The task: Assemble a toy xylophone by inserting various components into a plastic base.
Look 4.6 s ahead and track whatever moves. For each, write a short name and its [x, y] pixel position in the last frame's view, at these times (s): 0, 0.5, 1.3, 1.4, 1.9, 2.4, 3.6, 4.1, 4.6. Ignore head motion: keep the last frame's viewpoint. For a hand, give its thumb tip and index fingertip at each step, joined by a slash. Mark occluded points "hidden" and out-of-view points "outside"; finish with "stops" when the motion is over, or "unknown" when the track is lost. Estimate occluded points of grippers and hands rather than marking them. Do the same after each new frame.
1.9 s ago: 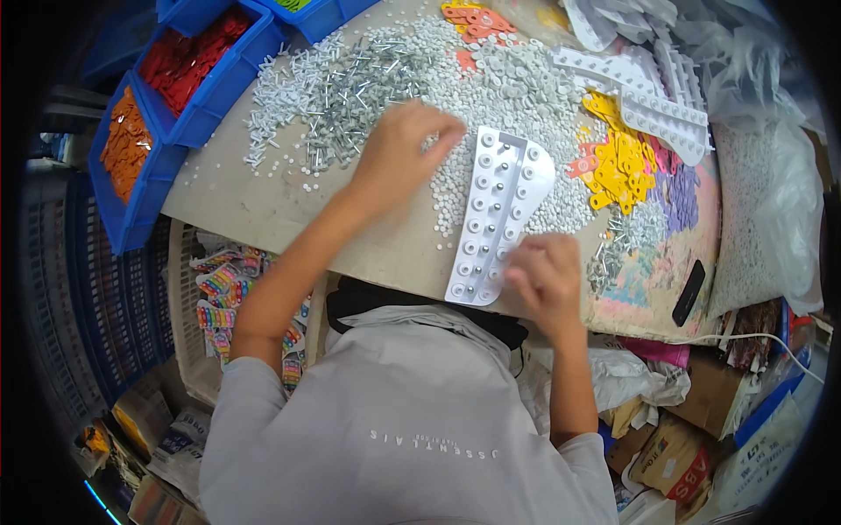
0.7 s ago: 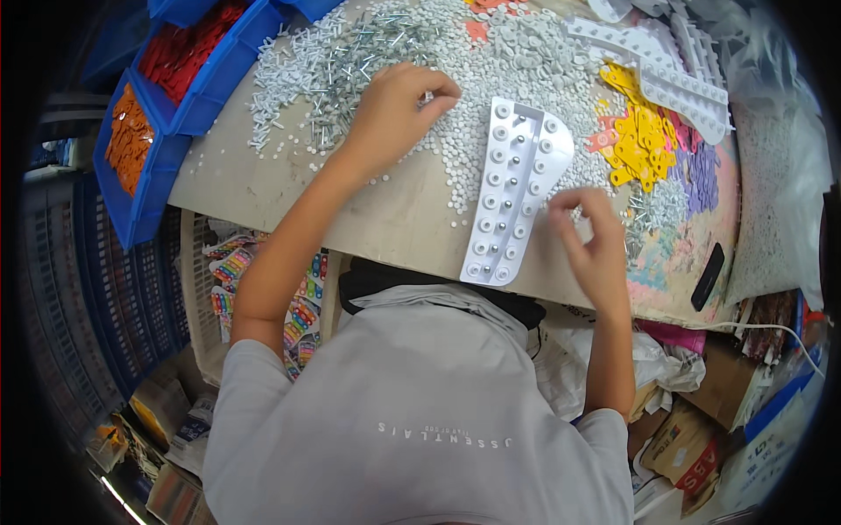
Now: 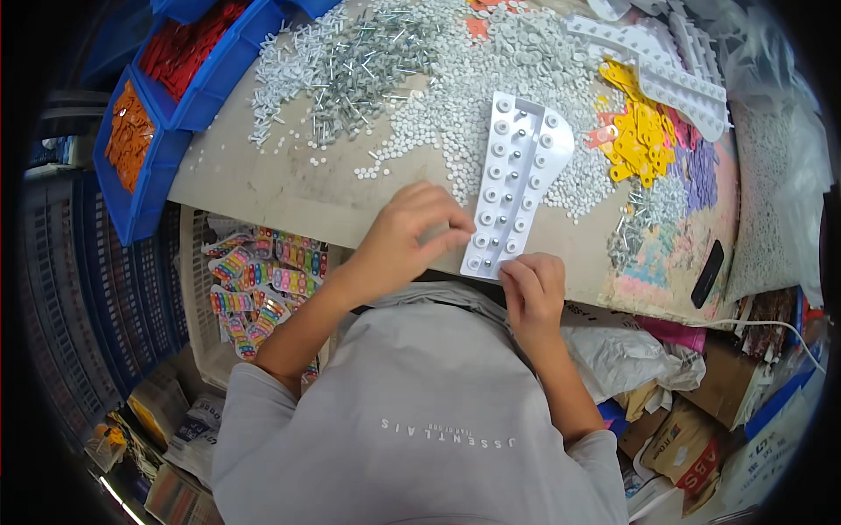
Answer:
red xylophone bar: hidden hidden hidden hidden hidden hidden hidden [220, 40] [194, 26]
left hand: [461, 231]/[460, 226] [478, 270]/[477, 262] [404, 187]/[397, 178] [400, 185]/[392, 168] [139, 143]/[126, 147] [165, 141]/[150, 137] [147, 87]/[139, 83] [172, 133]/[172, 117] [155, 156]/[148, 153]
right hand: [503, 272]/[509, 265] [502, 271]/[507, 262] [526, 273]/[525, 264] [524, 266]/[522, 256] [253, 77]/[243, 50] [238, 36]/outside [221, 65]/[226, 24] [220, 55]/[220, 43] [197, 35]/[213, 36]

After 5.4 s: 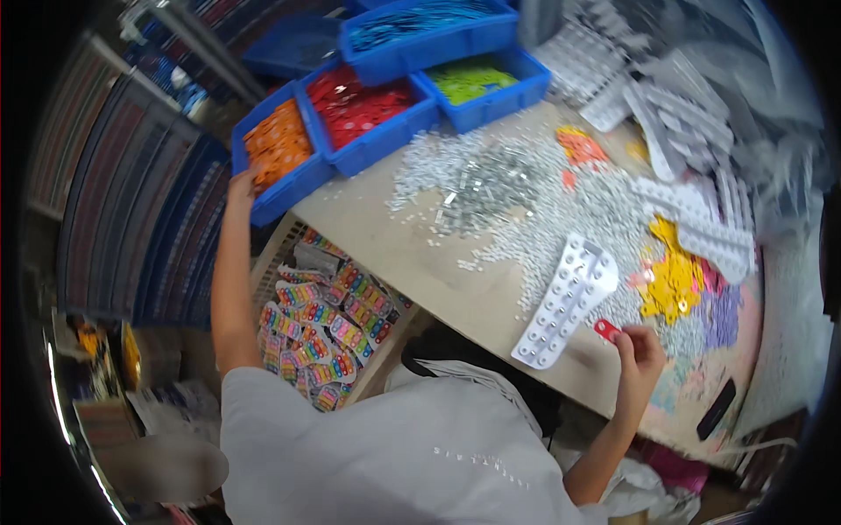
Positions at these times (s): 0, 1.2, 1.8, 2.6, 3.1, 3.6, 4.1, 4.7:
white plastic xylophone base: [568, 299] [561, 302] [566, 301] [568, 299] [544, 289] stops
red xylophone bar: [608, 331] [579, 267] stops
orange xylophone bar: [256, 177] [508, 194] [594, 254] stops
blue xylophone bar: hidden hidden hidden hidden hidden [400, 34] [394, 21] [382, 22]
green xylophone bar: hidden hidden hidden hidden hidden hidden [478, 65] [605, 265]
left hand: [260, 164]/[260, 161] [489, 190]/[499, 188] [584, 247]/[585, 241] [511, 55]/[500, 31] [411, 41]/[405, 37] [403, 20]/[404, 24] [386, 16]/[397, 21] [380, 13]/[379, 22]
right hand: [623, 332]/[624, 331] [582, 266]/[607, 246] [580, 266]/[625, 245] [584, 268]/[627, 248] [563, 208]/[578, 182] [462, 99]/[469, 97] [468, 65]/[471, 60] [603, 272]/[608, 270]

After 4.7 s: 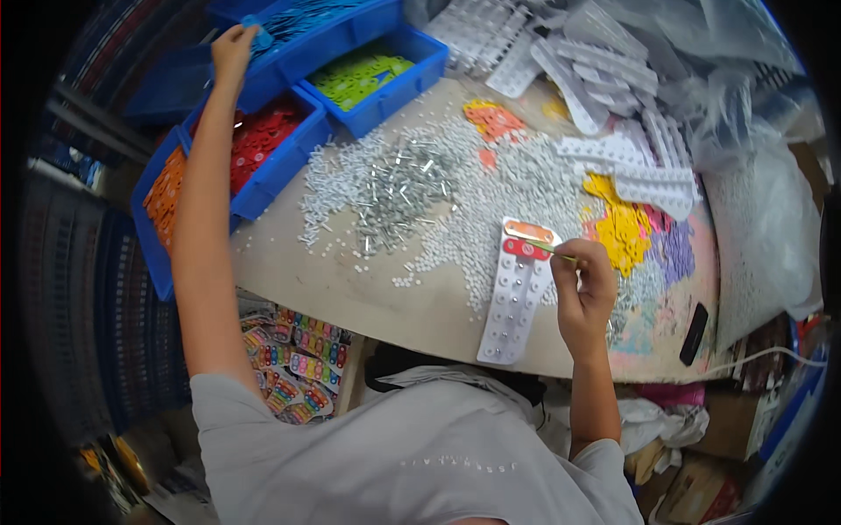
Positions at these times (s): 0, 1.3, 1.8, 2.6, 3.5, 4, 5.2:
blue xylophone bar: [258, 34] [526, 266] stops
green xylophone bar: [552, 251] [517, 283] stops
salmon xylophone bar: hidden hidden hidden hidden [485, 150] [463, 269] [517, 300]
yellow xylophone bar: hidden hidden hidden hidden [596, 266] [561, 302] [536, 323]
left hand: [255, 25]/[254, 35] [509, 262]/[505, 258] [517, 262]/[511, 258] [483, 157]/[471, 150] [478, 153]/[475, 152] [465, 259]/[467, 273] [505, 286]/[501, 263]
right hand: [551, 260]/[557, 257] [520, 282]/[546, 257] [517, 283]/[552, 254] [614, 261]/[619, 248] [603, 274]/[597, 267] [568, 306]/[566, 305] [549, 322]/[542, 313]

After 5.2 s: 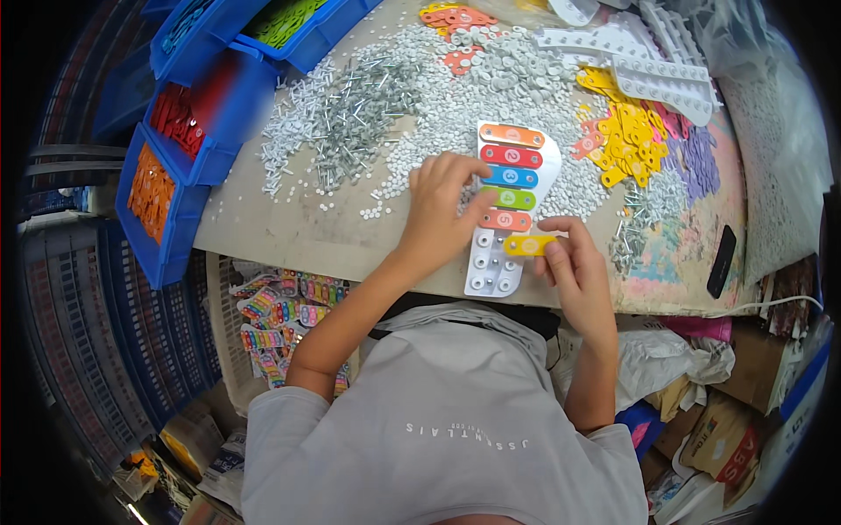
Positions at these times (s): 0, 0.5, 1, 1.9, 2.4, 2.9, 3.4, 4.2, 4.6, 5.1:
yellow xylophone bar: [530, 245] [502, 241] stops
pink xylophone bar: hidden hidden hidden [651, 132] [510, 258] [496, 262] stops
purple xylophone bar: hidden hidden hidden hidden hidden hidden hidden [699, 168] [570, 244] [488, 285]
left hand: [492, 204]/[483, 175] [484, 240]/[471, 199] [448, 238]/[442, 219] [448, 227]/[448, 224] [465, 251]/[456, 220] [479, 261]/[470, 222] [451, 248]/[448, 227] [449, 244]/[447, 226] [460, 253]/[456, 222] [477, 279]/[470, 238]
right hand: [549, 243]/[540, 232] [521, 239]/[530, 240] [665, 165]/[667, 164] [654, 138]/[658, 147] [536, 257]/[536, 250] [511, 262]/[529, 258] [684, 172]/[686, 168] [695, 165]/[694, 167] [589, 247]/[583, 232] [508, 285]/[517, 270]

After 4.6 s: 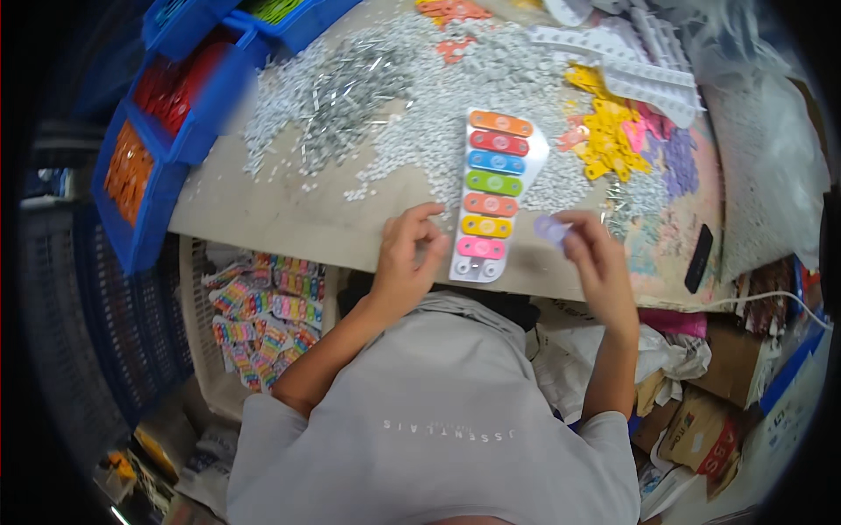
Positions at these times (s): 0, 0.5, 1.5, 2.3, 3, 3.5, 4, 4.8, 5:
purple xylophone bar: [553, 231] [471, 271] stops
small white pin: hidden hidden hidden [268, 122] [452, 119] [477, 119] stops
small white pin: hidden hidden hidden [660, 218] [531, 132] [516, 130] [518, 132] stops
left hand: [441, 241]/[437, 209] [457, 268]/[451, 225] [263, 138]/[255, 118] [261, 132]/[263, 126] [443, 125]/[446, 126] [477, 113]/[473, 117] [489, 122]/[472, 128] [289, 82]/[288, 79] [295, 77]/[292, 75]
right hand: [571, 235]/[564, 221] [489, 273]/[498, 258] [552, 238]/[554, 245] [661, 224]/[662, 223] [542, 130]/[536, 130] [520, 128]/[527, 132] [517, 131]/[536, 147] [657, 229]/[661, 231] [648, 230]/[652, 232]

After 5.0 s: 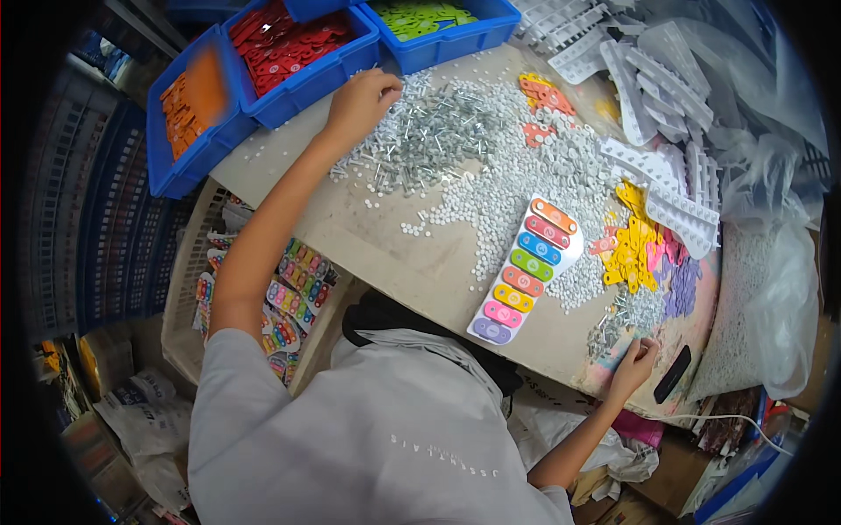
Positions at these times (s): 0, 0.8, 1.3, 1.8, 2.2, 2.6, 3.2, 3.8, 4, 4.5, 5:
small white pin: [398, 87] [478, 152] [538, 220] stops
small white pin: hidden [645, 351] [576, 250] [565, 241] stops
small white pin: hidden hidden hidden hidden hidden hidden hidden [398, 134] [460, 164] [530, 236] [527, 240]
small white pin: hidden hidden hidden hidden hidden hidden hidden [666, 329] [665, 303] [566, 251] [555, 258]
left hand: [397, 94]/[394, 90] [473, 157]/[465, 153] [534, 217]/[534, 220] [538, 222]/[524, 207] [542, 229]/[526, 215] [539, 226]/[525, 214] [386, 128]/[385, 125] [388, 115]/[390, 119] [448, 162]/[457, 164] [530, 235]/[529, 239] [534, 241]/[522, 210]
right hand: [638, 340]/[641, 343] [638, 347]/[638, 354] [579, 249]/[576, 260] [568, 238]/[583, 238] [562, 237]/[567, 242] [563, 239]/[570, 240] [652, 321]/[662, 312] [665, 325]/[663, 328] [658, 308]/[657, 302] [569, 257]/[575, 260] [559, 257]/[584, 249]

